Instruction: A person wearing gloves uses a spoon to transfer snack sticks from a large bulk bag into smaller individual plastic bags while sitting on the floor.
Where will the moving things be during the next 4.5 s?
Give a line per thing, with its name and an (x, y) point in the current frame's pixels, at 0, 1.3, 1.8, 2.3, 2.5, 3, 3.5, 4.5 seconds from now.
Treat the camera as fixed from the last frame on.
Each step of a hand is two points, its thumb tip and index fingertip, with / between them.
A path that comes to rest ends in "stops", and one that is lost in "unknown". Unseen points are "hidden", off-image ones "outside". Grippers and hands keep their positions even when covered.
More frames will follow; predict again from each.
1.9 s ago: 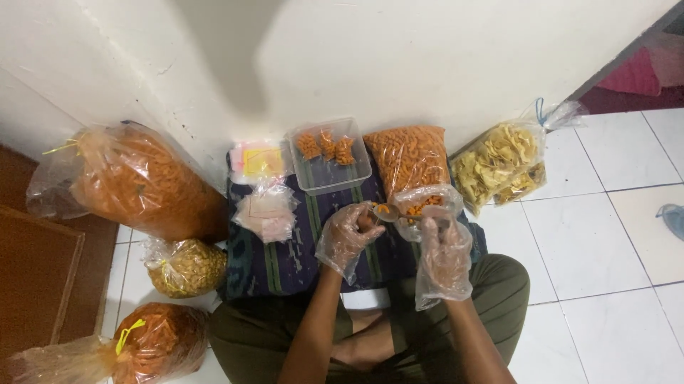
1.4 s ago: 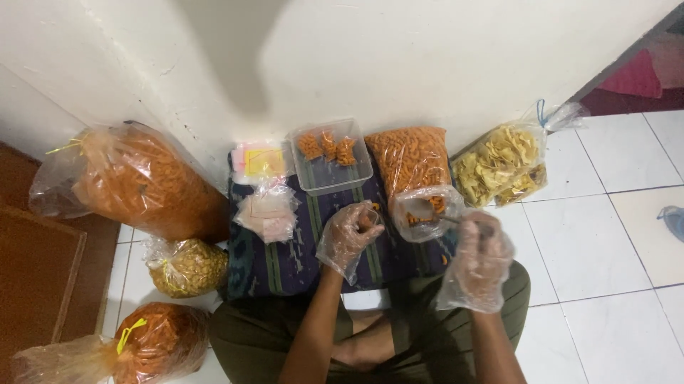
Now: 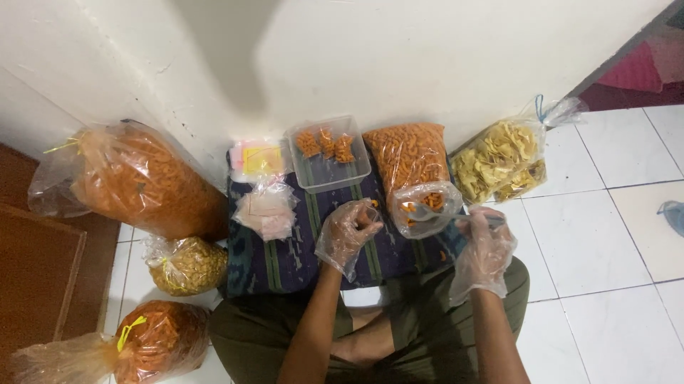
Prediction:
metal spoon: (439, 215) (437, 223) (448, 221) (400, 216) (400, 213) (434, 226) (443, 221) (438, 215)
right hand: (473, 213)/(471, 212) (458, 227)/(453, 228) (486, 219)/(482, 216) (428, 214)/(421, 211) (427, 224)/(417, 213) (457, 221)/(455, 224) (474, 220)/(472, 221) (471, 215)/(466, 227)

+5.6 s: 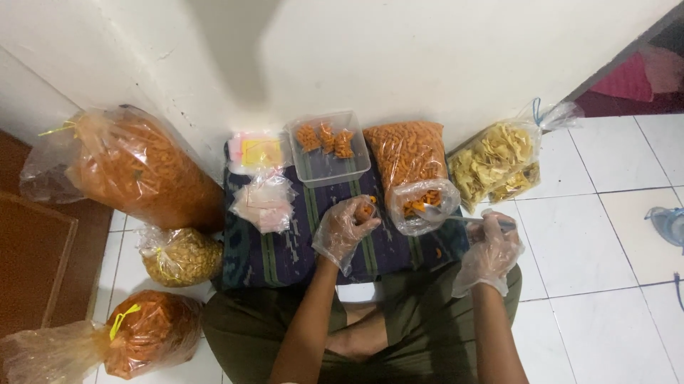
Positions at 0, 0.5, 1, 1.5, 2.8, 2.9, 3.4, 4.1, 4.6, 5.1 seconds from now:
metal spoon: (447, 218) (395, 207) (439, 212) (433, 211) (422, 211) (408, 208) (442, 212) (438, 218) (412, 210) (441, 211)
right hand: (484, 218)/(478, 215) (424, 206)/(414, 202) (467, 216)/(461, 219) (467, 211)/(464, 216) (469, 214)/(464, 214) (458, 211)/(464, 200) (478, 218)/(464, 224) (474, 221)/(469, 221) (457, 206)/(445, 208) (467, 222)/(461, 224)

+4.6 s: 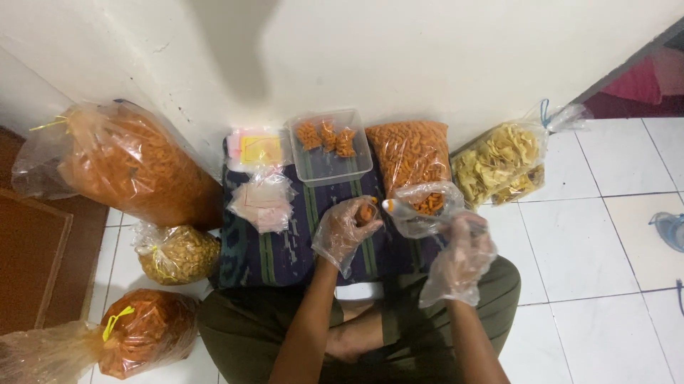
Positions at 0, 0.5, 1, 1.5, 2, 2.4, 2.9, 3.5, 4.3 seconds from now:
metal spoon: (413, 214) (442, 215) (439, 226) (441, 224) (436, 223) (438, 222) (441, 226) (416, 216) (393, 216)
right hand: (460, 212)/(447, 214) (470, 228)/(463, 229) (457, 231)/(453, 232) (474, 228)/(471, 228) (468, 228)/(463, 229) (471, 226)/(465, 229) (473, 228)/(468, 229) (462, 218)/(455, 218) (406, 216)/(416, 209)

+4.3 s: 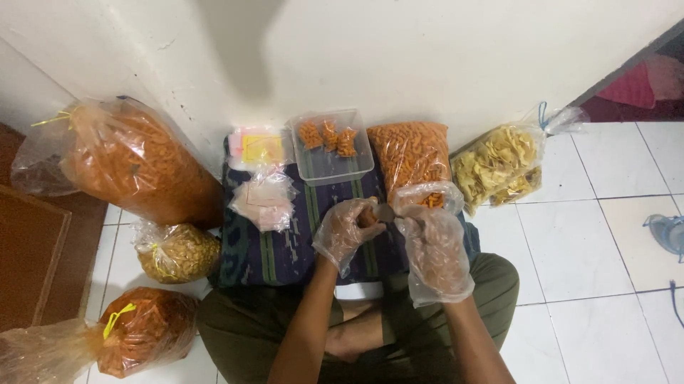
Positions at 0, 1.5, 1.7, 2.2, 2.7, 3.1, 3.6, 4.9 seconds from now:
metal spoon: (394, 215) (446, 208) (453, 220) (434, 224) (447, 223) (434, 226) (447, 220) (436, 230)
right hand: (407, 215)/(417, 208) (489, 224)/(485, 224) (489, 218)/(476, 219) (466, 227)/(459, 227) (488, 226)/(483, 228) (458, 228)/(452, 231) (489, 218)/(484, 220) (460, 227)/(456, 228)

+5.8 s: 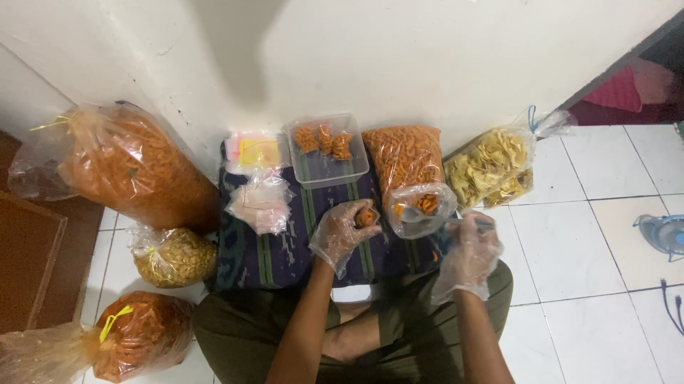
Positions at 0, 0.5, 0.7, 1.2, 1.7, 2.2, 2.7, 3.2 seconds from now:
metal spoon: (423, 218) (398, 215) (382, 219) (381, 216) (441, 225) (435, 221) (400, 211) (377, 219)
right hand: (460, 215)/(458, 214) (422, 221)/(415, 215) (399, 223)/(406, 210) (391, 226)/(390, 218) (464, 228)/(461, 226) (468, 221)/(461, 223) (442, 212)/(437, 215) (393, 220)/(397, 215)

